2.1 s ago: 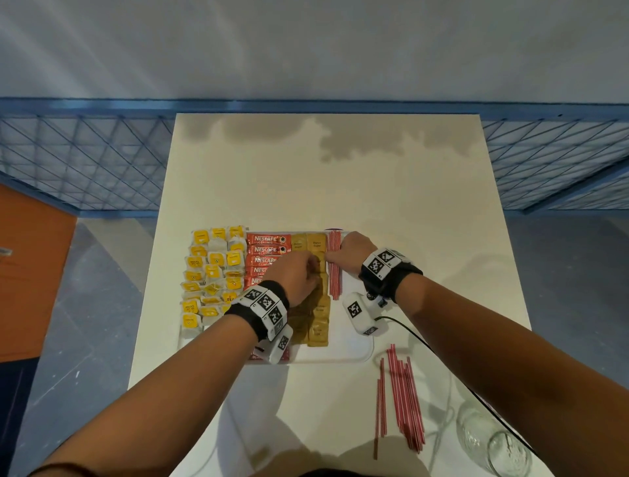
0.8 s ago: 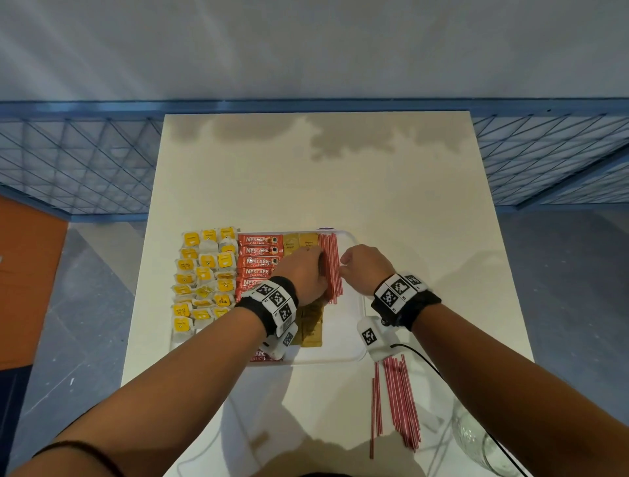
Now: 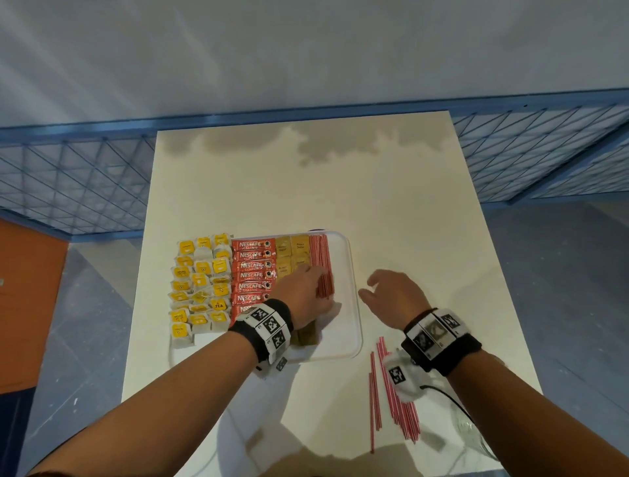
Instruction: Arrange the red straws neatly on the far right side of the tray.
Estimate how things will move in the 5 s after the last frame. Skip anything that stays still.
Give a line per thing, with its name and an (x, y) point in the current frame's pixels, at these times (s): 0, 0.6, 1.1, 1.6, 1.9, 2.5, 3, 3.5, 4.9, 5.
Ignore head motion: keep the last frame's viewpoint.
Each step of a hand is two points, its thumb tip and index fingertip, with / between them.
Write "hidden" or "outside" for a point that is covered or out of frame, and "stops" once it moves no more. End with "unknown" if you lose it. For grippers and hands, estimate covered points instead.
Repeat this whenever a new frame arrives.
bunch of red straws: (398, 398) (392, 382) (392, 376) (392, 360) (398, 365) (385, 335) (385, 335) (385, 346) (347, 362) (347, 361)
left hand: (337, 300)/(327, 275) (356, 382)/(358, 373) (359, 380)/(363, 376) (372, 379)/(373, 377) (389, 392)/(383, 383) (398, 380)/(390, 391) (389, 364)/(387, 377) (393, 370)/(386, 382) (360, 367)/(361, 378) (360, 367)/(361, 378)
right hand: (360, 287)/(366, 281) (370, 401)/(405, 398) (393, 381)/(401, 377) (397, 367)/(400, 367) (388, 360)/(400, 375) (383, 339)/(377, 348) (381, 342)/(368, 345) (389, 315)/(384, 320) (396, 369)/(400, 372) (396, 373)/(400, 374)

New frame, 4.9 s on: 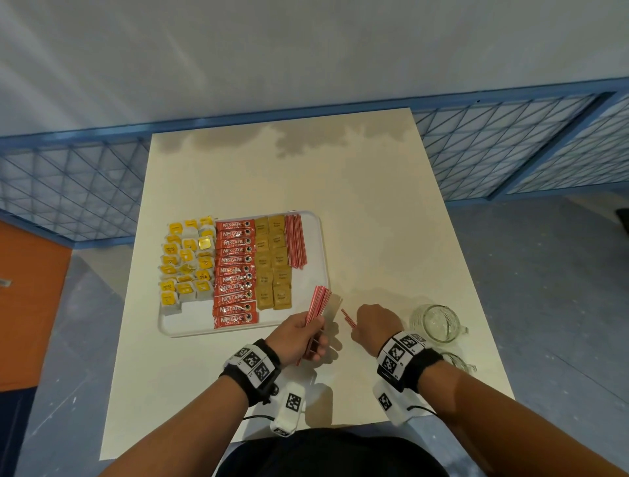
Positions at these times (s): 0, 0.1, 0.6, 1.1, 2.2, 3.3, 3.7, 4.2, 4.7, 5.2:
bunch of red straws: (314, 317) (314, 316) (313, 316) (320, 314) (314, 304) (324, 293) (326, 293) (314, 288) (314, 275) (303, 261)
left hand: (323, 317)/(325, 328) (323, 317)/(325, 328) (321, 316)/(323, 327) (330, 315)/(338, 330) (323, 306)/(326, 310) (339, 298)/(326, 313) (338, 298)/(335, 311) (298, 270)/(322, 291) (321, 286)/(311, 304) (318, 279)/(309, 291)
right hand: (361, 326)/(364, 327) (360, 329)/(364, 328) (355, 331)/(363, 334) (344, 306)/(346, 316) (349, 320)/(361, 328) (318, 258)/(328, 275) (322, 263)/(341, 280) (315, 251)/(327, 269) (306, 241)/(312, 246) (294, 251)/(312, 268)

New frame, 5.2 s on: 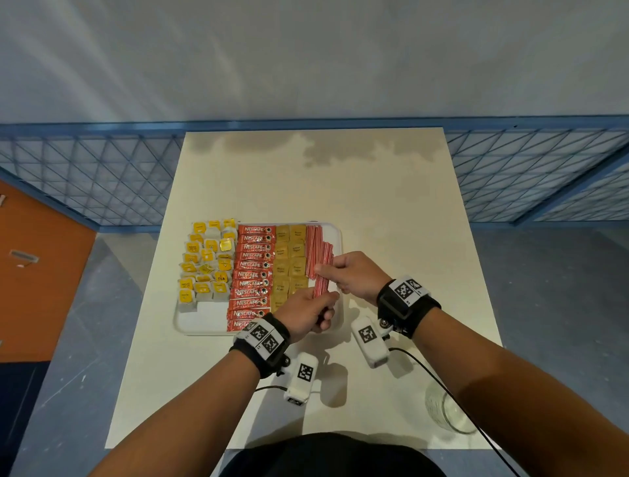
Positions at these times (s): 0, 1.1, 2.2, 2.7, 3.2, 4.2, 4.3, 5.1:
bunch of red straws: (322, 276) (324, 252) (329, 254) stops
left hand: (336, 296)/(327, 308) (310, 252)/(313, 233) (314, 254)/(314, 241) (319, 276)/(321, 245) stops
right hand: (315, 265)/(330, 284) (320, 242)/(332, 242) (330, 251)/(325, 247) (334, 289)/(331, 262) (337, 289)/(332, 262) (336, 280)/(331, 263) (337, 282)/(333, 263) (336, 272)/(335, 261)

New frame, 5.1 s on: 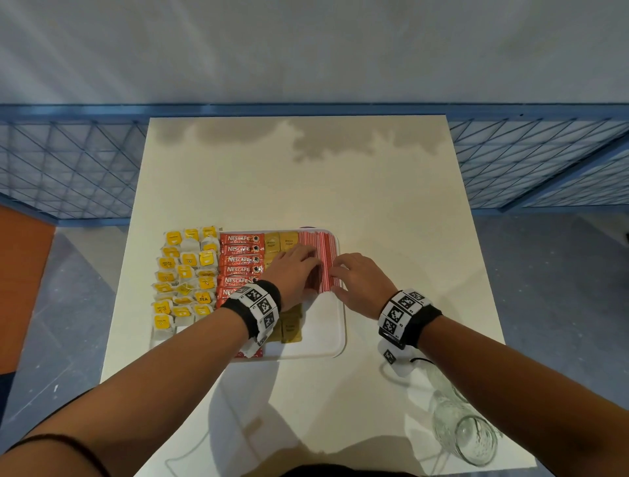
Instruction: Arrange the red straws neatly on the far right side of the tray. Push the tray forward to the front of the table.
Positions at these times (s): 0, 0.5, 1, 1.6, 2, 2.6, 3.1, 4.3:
white tray of sachets: (249, 293) (249, 293) (249, 293) (251, 293) (250, 296) (246, 310) (231, 300) (221, 223)
left hand: (318, 288)/(322, 258) (277, 288)/(277, 267) (191, 311)/(186, 294) (165, 325)/(147, 307) (170, 324)/(165, 335) (166, 330)/(163, 329) (143, 319)/(138, 317) (132, 238)/(127, 240)
right hand: (334, 288)/(333, 274) (332, 289)/(331, 281) (320, 308)/(327, 295) (322, 322)/(345, 305) (320, 317)/(337, 319) (323, 327)/(338, 323) (320, 318)/(328, 312) (308, 236)/(317, 232)

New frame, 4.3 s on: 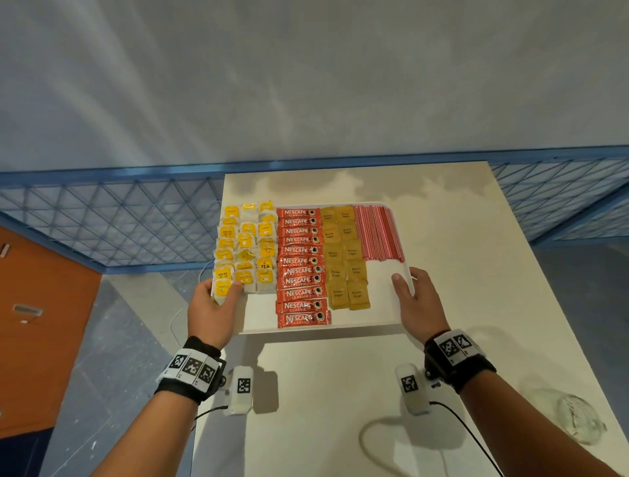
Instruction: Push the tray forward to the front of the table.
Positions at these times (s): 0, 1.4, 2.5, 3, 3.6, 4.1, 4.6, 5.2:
white tray of sachets: (310, 266) (303, 219) (302, 218) (294, 211) stops
left hand: (236, 282)/(227, 284) (244, 223)/(240, 231) (257, 268)/(236, 246) (250, 258)/(234, 239) (248, 256)/(230, 236) (247, 256)/(230, 236) (249, 252)/(230, 238) (269, 298)/(263, 283)
right hand: (397, 275)/(402, 271) (367, 222)/(372, 223) (352, 258)/(375, 234) (343, 251)/(365, 228) (342, 250)/(365, 223) (342, 250)/(365, 223) (346, 243)/(370, 221) (368, 291)/(368, 276)

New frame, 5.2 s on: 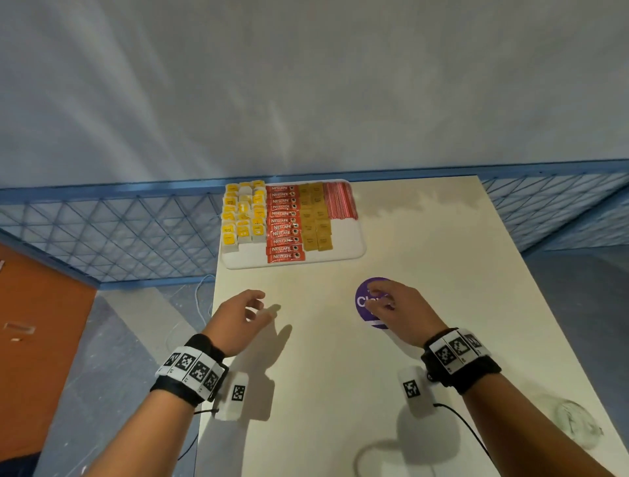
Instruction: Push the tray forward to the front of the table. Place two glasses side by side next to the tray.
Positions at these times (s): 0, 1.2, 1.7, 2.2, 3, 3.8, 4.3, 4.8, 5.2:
clear glass mug: (572, 422) (572, 422) (568, 423) (571, 419) (520, 413) (510, 415) (484, 388) (429, 334) (402, 305)
clear glass mug: hidden outside outside outside outside outside (548, 417) (483, 353) (443, 324)
left hand: (272, 309)/(265, 294) (503, 410)/(487, 385) (528, 423)/(509, 396) (566, 448)/(537, 384) (547, 443)/(506, 383) (538, 443)/(496, 385) (512, 412)/(469, 362) (448, 350)/(430, 319) (419, 319)/(405, 290)
right hand: (368, 300)/(367, 286) (586, 404)/(576, 389) (577, 412)/(586, 410) (577, 409)/(587, 407) outside/(573, 437) outside/(551, 470) (558, 445)/(528, 401) (490, 371)/(470, 339) (447, 337)/(429, 310)

